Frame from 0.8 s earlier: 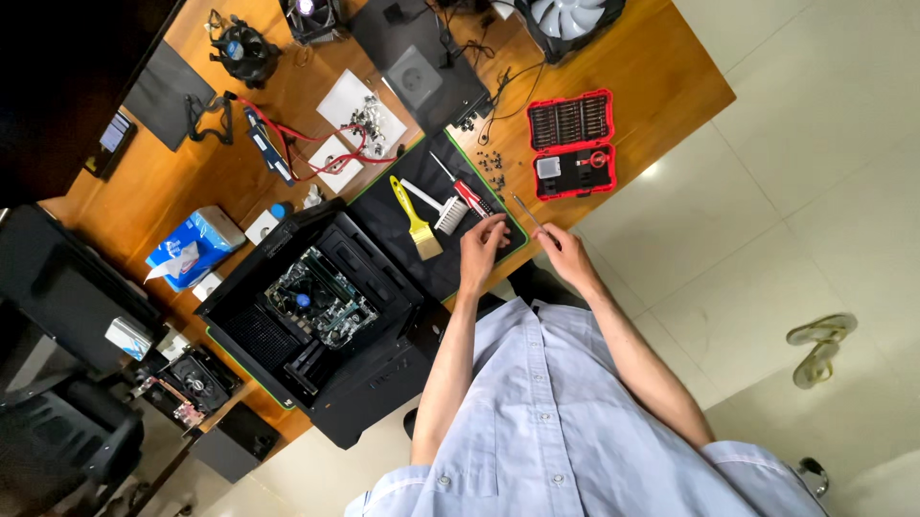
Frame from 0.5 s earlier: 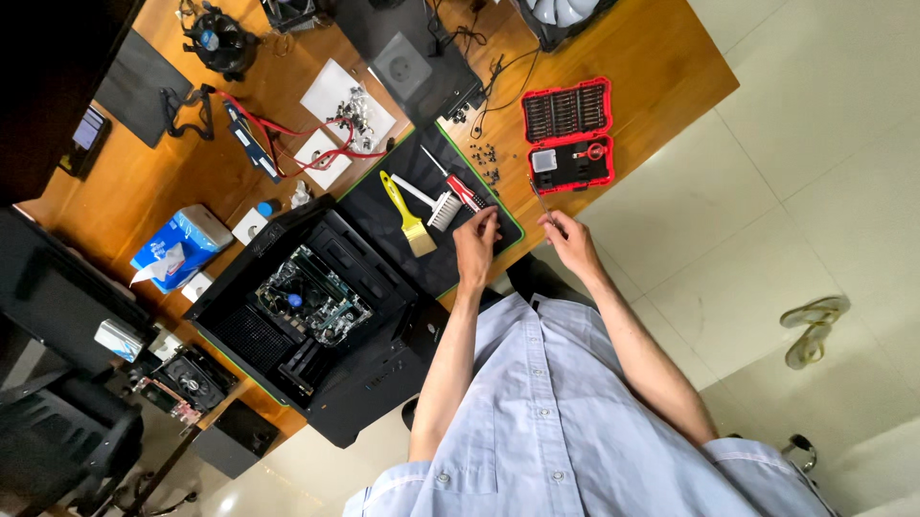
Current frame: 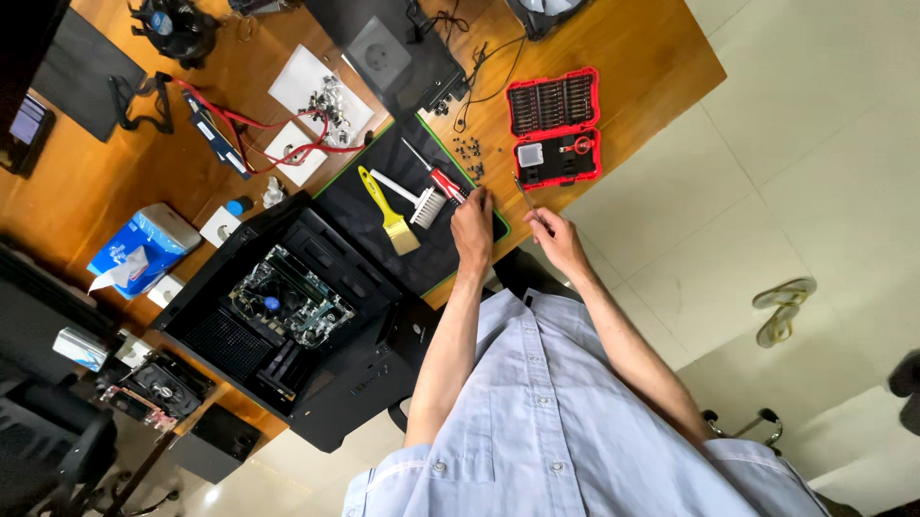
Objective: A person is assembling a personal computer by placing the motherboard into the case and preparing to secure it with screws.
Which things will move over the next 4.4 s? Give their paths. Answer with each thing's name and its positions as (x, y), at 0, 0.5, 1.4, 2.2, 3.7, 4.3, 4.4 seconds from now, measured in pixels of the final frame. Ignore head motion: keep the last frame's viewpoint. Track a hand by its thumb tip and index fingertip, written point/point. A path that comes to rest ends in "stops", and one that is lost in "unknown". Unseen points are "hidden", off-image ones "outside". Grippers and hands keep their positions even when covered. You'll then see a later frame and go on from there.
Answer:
long screwdriver with red and black handle: (538, 214) (537, 217) (534, 224) (516, 216) (481, 225) stops
left hand: (490, 195)/(488, 190) (486, 193)/(486, 190) (485, 195)/(484, 195) (452, 194)/(446, 201) (479, 216)/(488, 216) stops
right hand: (533, 223)/(525, 220) (535, 226)/(526, 222) (534, 234)/(524, 231) (519, 226)/(507, 221) (486, 164)/(483, 158) (484, 165)/(486, 164) (484, 167)/(485, 166)

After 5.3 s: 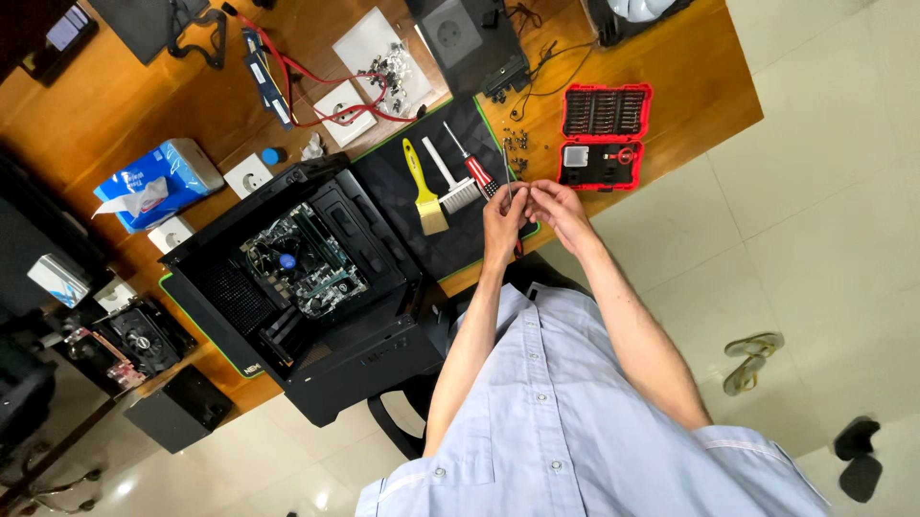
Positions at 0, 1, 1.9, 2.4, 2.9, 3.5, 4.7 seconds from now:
long screwdriver with red and black handle: (512, 205) (506, 212) (508, 208) (508, 211) (500, 211) (433, 245) (313, 307)
small dark screw: (529, 188) (527, 196) (527, 196) (528, 203) (522, 199) (454, 223) (288, 263)
left hand: (524, 191)/(529, 184) (525, 202)/(522, 190) (524, 200)/(523, 189) (529, 206)/(524, 197) (518, 206)/(519, 195) (450, 233)/(450, 227) (307, 290)/(312, 281)
right hand: (532, 191)/(527, 188) (531, 196)/(522, 193) (530, 196)/(523, 191) (530, 205)/(526, 200) (521, 199)/(513, 196) (456, 224)/(451, 223) (288, 263)/(284, 258)

